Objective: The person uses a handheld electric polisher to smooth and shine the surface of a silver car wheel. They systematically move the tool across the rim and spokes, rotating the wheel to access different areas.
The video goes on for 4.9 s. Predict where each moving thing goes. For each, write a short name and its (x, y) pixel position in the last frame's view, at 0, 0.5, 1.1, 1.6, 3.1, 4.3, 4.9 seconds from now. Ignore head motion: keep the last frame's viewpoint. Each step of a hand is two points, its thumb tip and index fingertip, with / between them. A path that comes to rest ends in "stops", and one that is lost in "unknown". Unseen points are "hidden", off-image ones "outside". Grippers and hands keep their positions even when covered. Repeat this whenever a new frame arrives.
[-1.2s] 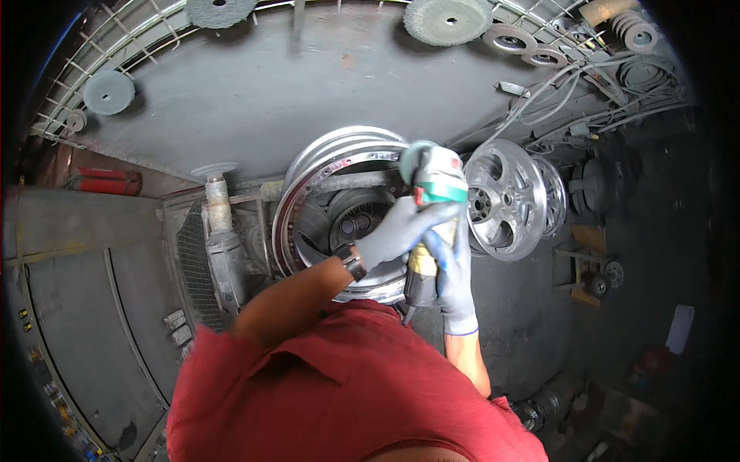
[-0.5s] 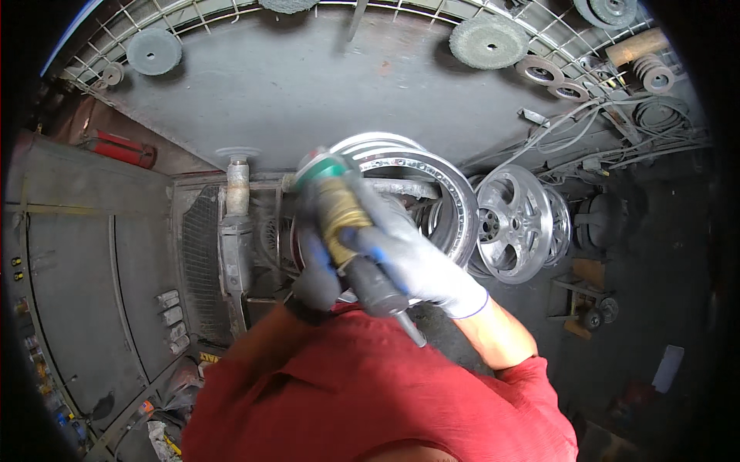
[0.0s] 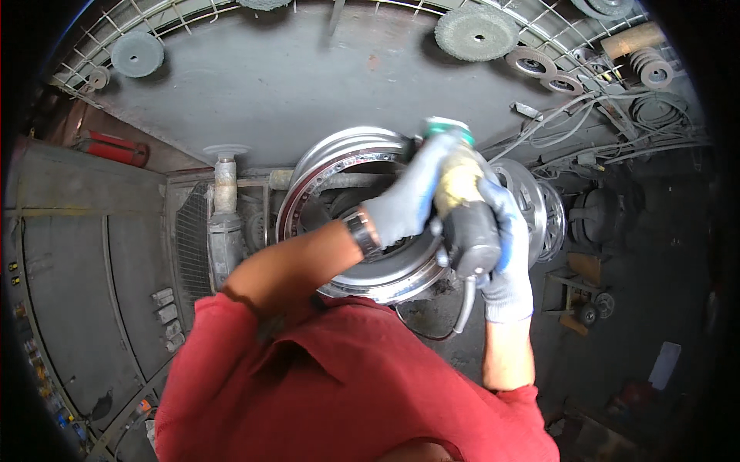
green and yellow electric polisher: (460, 194) (470, 210) (364, 218) (472, 245) (384, 214) (349, 225) (440, 254)
left hand: (450, 138)/(474, 161) (482, 166)/(489, 190) (325, 188)/(365, 182) (494, 216)/(491, 232) (374, 200)/(391, 194) (331, 219)/(345, 202) (454, 249)/(447, 250)
right hand: (487, 183)/(460, 163) (498, 212)/(463, 194) (377, 241)/(381, 181) (494, 256)/(469, 232) (389, 249)/(410, 199) (354, 263)/(371, 207) (435, 262)/(425, 253)

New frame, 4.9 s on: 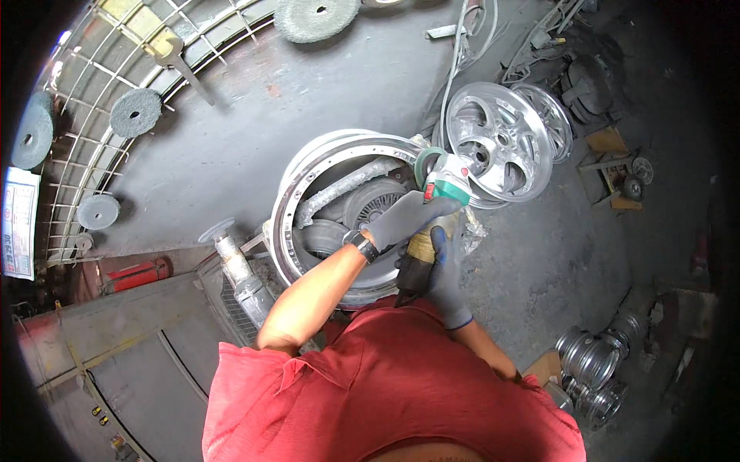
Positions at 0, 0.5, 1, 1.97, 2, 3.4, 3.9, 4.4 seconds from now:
green and yellow electric polisher: (435, 217) (344, 220) (429, 216) (441, 225) (445, 227) (323, 254) (361, 212) (356, 217)
left hand: (446, 206)/(444, 208) (340, 224)/(338, 201) (439, 210)/(438, 208) (455, 219)/(447, 220) (451, 220)/(442, 219) (324, 282)/(316, 269) (374, 228)/(379, 205) (361, 222)/(365, 201)
right hand: (430, 229)/(421, 224) (357, 251)/(358, 194) (423, 228)/(424, 217) (438, 235)/(436, 226) (440, 239)/(442, 226) (339, 282)/(331, 221) (366, 249)/(374, 191) (363, 250)/(370, 195)

